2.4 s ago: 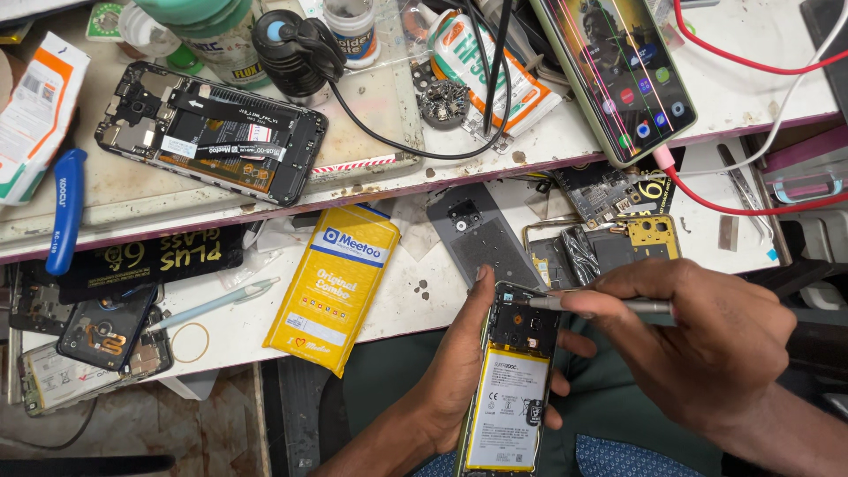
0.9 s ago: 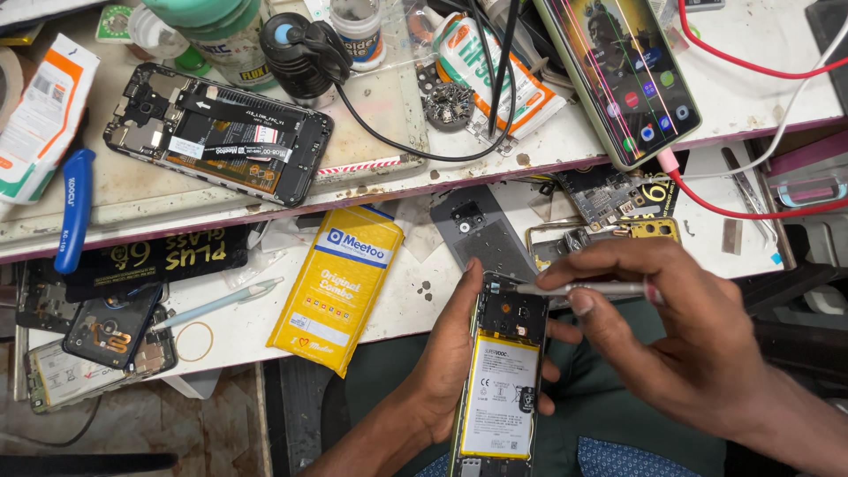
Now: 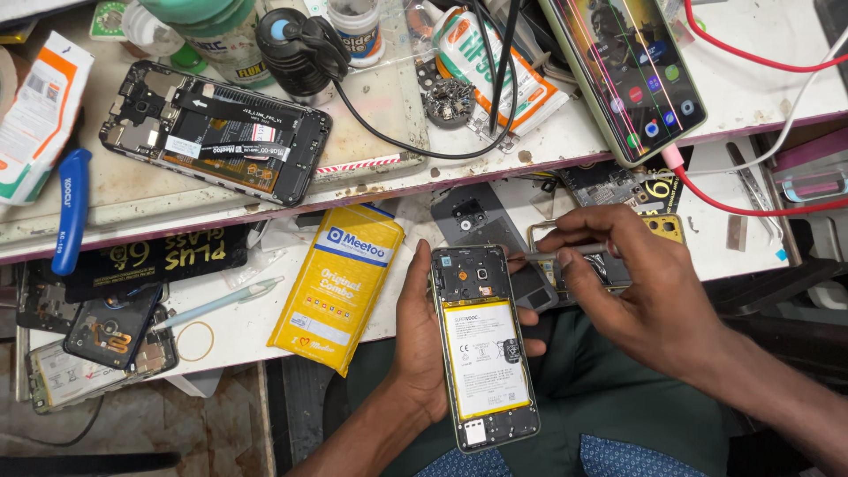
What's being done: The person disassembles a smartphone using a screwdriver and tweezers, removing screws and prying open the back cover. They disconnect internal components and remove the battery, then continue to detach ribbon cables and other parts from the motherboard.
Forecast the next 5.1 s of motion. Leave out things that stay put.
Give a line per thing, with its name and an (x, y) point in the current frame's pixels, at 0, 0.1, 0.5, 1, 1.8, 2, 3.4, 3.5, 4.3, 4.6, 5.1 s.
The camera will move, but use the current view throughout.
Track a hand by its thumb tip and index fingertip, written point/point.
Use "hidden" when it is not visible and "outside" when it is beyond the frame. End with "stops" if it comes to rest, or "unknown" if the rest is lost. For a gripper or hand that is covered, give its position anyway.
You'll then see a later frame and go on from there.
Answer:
opened smartphone with green frame: (484, 347) (483, 349) (484, 348) (484, 349) (495, 360) (495, 360) (502, 371) (501, 371) (498, 364) stops
silver screwdriver with red cap: (572, 252) (572, 252) (573, 249) (572, 246) (562, 305) (557, 308) (552, 296) (551, 294) (564, 296) stops
black motherboard cover plate: (472, 274) (472, 276) (472, 275) (472, 276) (491, 283) (490, 283) (496, 290) (495, 291) (490, 286) stops
white phone battery with yellow edges: (486, 359) (486, 361) (485, 359) (485, 360) (496, 373) (497, 374) (503, 382) (504, 383) (499, 375) stops
left hand: (413, 242)/(520, 260) (414, 243)/(521, 263) (415, 241)/(527, 265) (415, 243)/(525, 267) (436, 253)/(530, 265) (436, 254)/(530, 270) (447, 258)/(539, 297) (447, 260)/(536, 295) (436, 255)/(529, 276) stops
right hand: (566, 260)/(570, 225) (565, 261)/(567, 225) (566, 259)/(568, 223) (569, 255)/(571, 219) (561, 313)/(567, 281) (551, 317)/(555, 285) (564, 314)/(539, 262) (552, 294)/(543, 249) (568, 304)/(565, 263) (558, 309)/(556, 269) (560, 306)/(558, 266)

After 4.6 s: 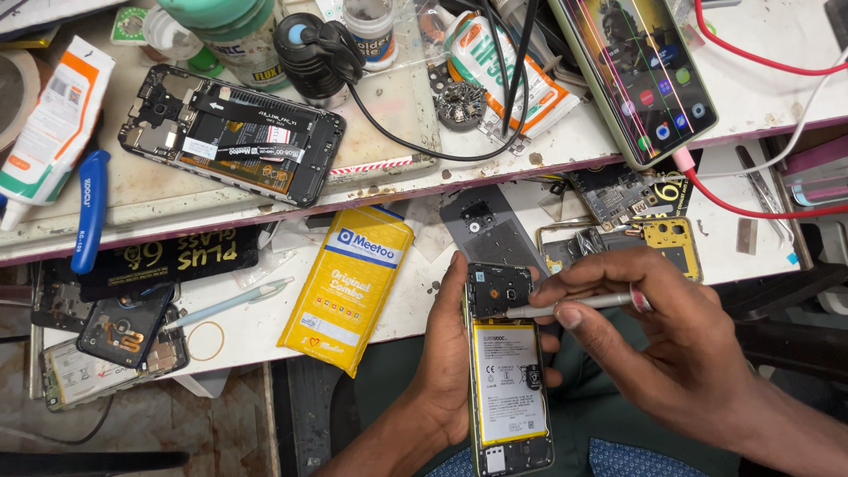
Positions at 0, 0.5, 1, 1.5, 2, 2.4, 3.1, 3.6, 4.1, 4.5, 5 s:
opened smartphone with green frame: (507, 370) (505, 370) (500, 364) (495, 354) (493, 354) (497, 353) (499, 353) (500, 355) (477, 351) stops
silver screwdriver with red cap: (572, 306) (573, 303) (603, 245) (585, 247) (591, 243) (618, 246) (637, 237) (597, 309) (540, 362) (545, 367) (545, 370)
black motherboard cover plate: (500, 290) (499, 289) (486, 286) (483, 279) (482, 280) (488, 279) (493, 278) (485, 276) (464, 267) stops
white phone battery with yellow edges: (509, 380) (508, 380) (504, 373) (497, 364) (496, 364) (498, 366) (502, 371) (502, 367) (478, 359) stops
left hand: (447, 259)/(538, 282) (446, 258)/(537, 282) (434, 247)/(554, 277) (427, 245)/(534, 262) (425, 247)/(525, 261) (431, 246)/(528, 245) (436, 244)/(543, 241) (423, 248)/(520, 237) (401, 239)/(488, 231) stops
right hand: (571, 315)/(570, 275) (573, 312)/(572, 271) (610, 249)/(620, 217) (582, 252)/(586, 220) (590, 248)/(597, 214) (618, 244)/(629, 211) (645, 220)/(659, 201) (581, 313)/(610, 286) (530, 413)/(546, 403) (531, 405)/(550, 406) (525, 402)/(548, 403)

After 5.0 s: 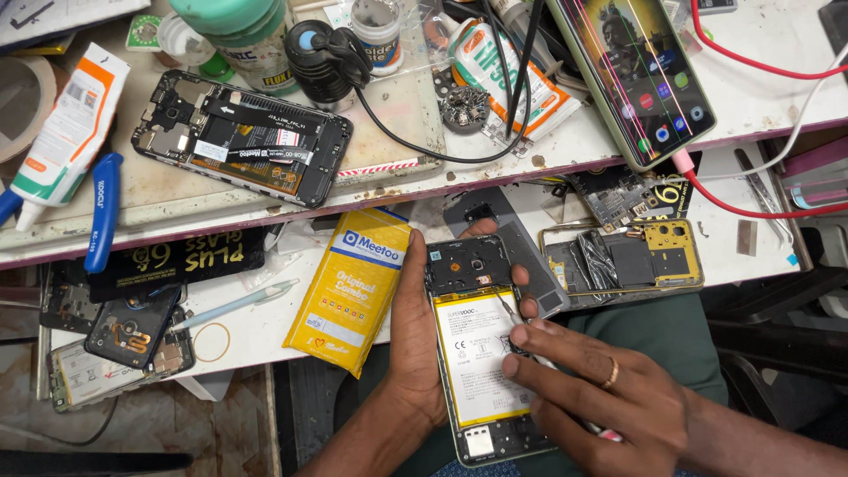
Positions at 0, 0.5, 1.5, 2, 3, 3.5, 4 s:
opened smartphone with green frame: (481, 351) (502, 357) (509, 374) (505, 378) (497, 362) (503, 374) (503, 371)
silver screwdriver with red cap: (546, 364) (600, 311) (614, 324) (614, 369) (645, 237) (594, 217) (590, 224)
black motherboard cover plate: (469, 265) (495, 275) (515, 264) (511, 282) (542, 216) (508, 216) (483, 215)
white phone battery with yellow edges: (484, 358) (502, 370) (509, 386) (506, 390) (499, 370) (504, 385) (504, 382)
left hand: (410, 236)/(491, 227) (436, 241)/(522, 236) (455, 243)/(550, 256) (445, 243)/(549, 255) (431, 244)/(513, 250) (445, 259)/(521, 266) (443, 253)/(528, 258)
right hand: (526, 396)/(549, 396) (565, 335)/(579, 279) (570, 274)/(577, 264) (560, 323)/(566, 283) (593, 223)/(589, 216) (544, 219)/(547, 208) (560, 219)/(548, 210)

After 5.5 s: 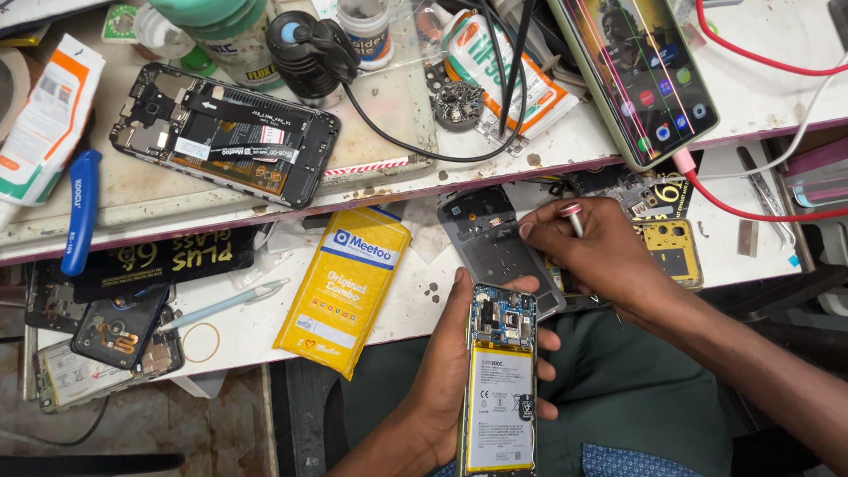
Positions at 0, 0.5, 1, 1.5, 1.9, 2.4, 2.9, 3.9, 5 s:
opened smartphone with green frame: (500, 391) (497, 384) (500, 375) (497, 369) (494, 369) (498, 368) (499, 365) (507, 379) (519, 387)
silver screwdriver with red cap: (575, 223) (592, 218) (615, 252) (636, 272) (618, 260) (629, 263) (639, 280) (634, 288) (592, 283)
white phone battery with yellow edges: (501, 407) (497, 403) (501, 393) (503, 398) (505, 404) (505, 400) (508, 398) (512, 411) (519, 428)
left hand: (457, 276)/(536, 285) (435, 264)/(551, 288) (466, 276)/(548, 290) (531, 331)/(550, 309) (527, 330)/(540, 303) (532, 337)/(546, 306) (528, 330)/(545, 303) (535, 357)/(546, 313) (558, 369)/(558, 316)
right hand: (529, 230)/(529, 238) (575, 219)/(560, 220) (614, 220)/(635, 183) (624, 247)/(675, 213) (624, 224)/(645, 198) (640, 225)/(666, 199) (638, 254)/(683, 226) (626, 267)/(672, 236) (588, 266)/(605, 230)

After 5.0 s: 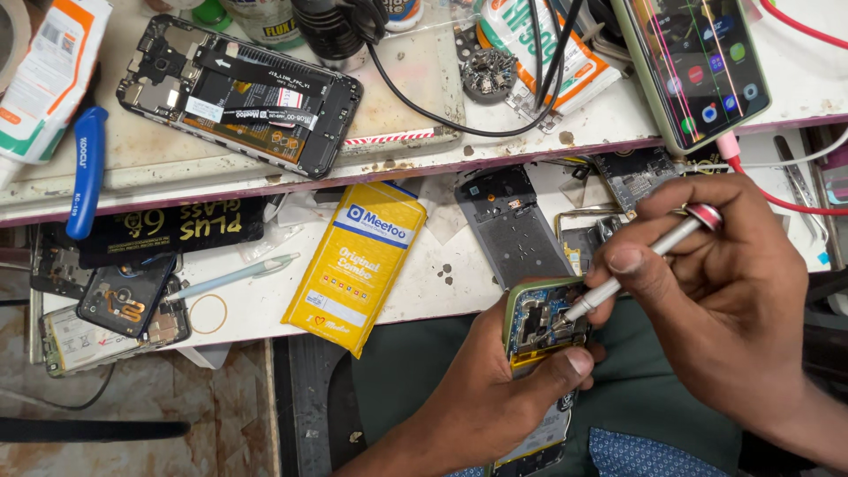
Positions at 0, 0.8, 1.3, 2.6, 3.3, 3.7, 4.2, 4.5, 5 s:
opened smartphone with green frame: (541, 375) (514, 361) (504, 353) (475, 324) (481, 334) (484, 337) (489, 339) (507, 348) (518, 365)
silver screwdriver with red cap: (629, 269) (653, 248) (607, 335) (593, 362) (681, 233) (670, 229) (673, 224) (647, 265) (591, 359)
white phone battery with yellow edges: (541, 417) (517, 387) (503, 382) (488, 377) (601, 237) (602, 239) (594, 235) stops
left hand: (585, 358)/(585, 302) (428, 245)/(560, 277) (416, 240)/(531, 248) (390, 232)/(490, 231) (392, 225)/(491, 240) (399, 228)/(499, 243) (404, 225)/(509, 241) (437, 235)/(536, 251) (463, 257)/(549, 270)
right hand: (627, 250)/(647, 212) (626, 266)/(611, 250) (558, 354)/(550, 309) (528, 388)/(537, 352) (625, 223)/(637, 208) (625, 233)/(652, 212) (651, 232)/(674, 225) (587, 286)/(589, 244) (540, 335)/(533, 308)

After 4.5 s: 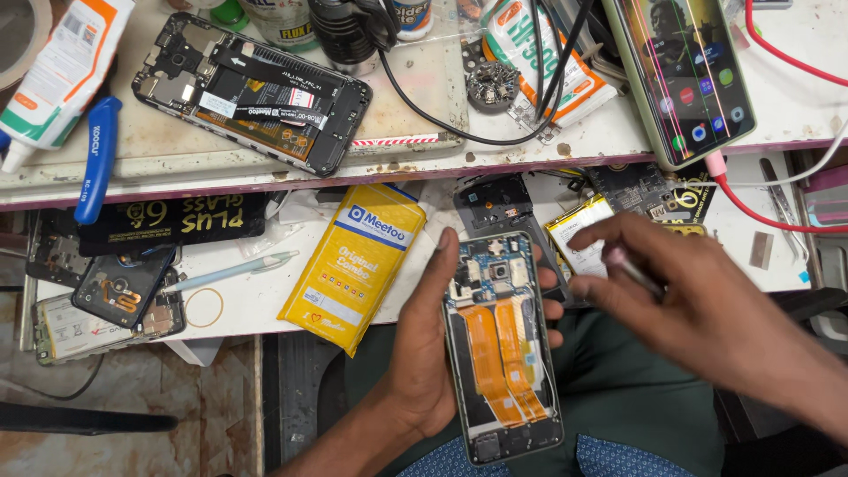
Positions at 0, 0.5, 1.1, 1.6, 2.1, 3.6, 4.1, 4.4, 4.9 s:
opened smartphone with green frame: (502, 347) (512, 364) (509, 363) (499, 358) (504, 360) (503, 362) (499, 360) (500, 358) (513, 370)
silver screwdriver with red cap: (637, 274) (582, 362) (667, 230) (571, 291) (576, 293) (572, 341) (561, 335) (561, 336) (576, 347)
small flat metal blade: (761, 250) (761, 250) (761, 250) (761, 250) (761, 250) (761, 250) (738, 243) (726, 238) (638, 283)
left hand: (440, 236)/(533, 256) (463, 258)/(544, 274) (456, 250)/(551, 275) (424, 242)/(538, 272) (435, 246)/(551, 269) (431, 244)/(548, 271) (436, 246)/(541, 267) (414, 240)/(540, 263) (445, 253)/(558, 280)
right hand: (580, 292)/(583, 253) (533, 338)/(528, 311) (639, 235)/(623, 213) (565, 298)/(536, 231) (571, 293)/(560, 228) (743, 263)/(772, 239) (745, 260)/(763, 243) (742, 261)/(753, 248) (684, 305)/(675, 290)

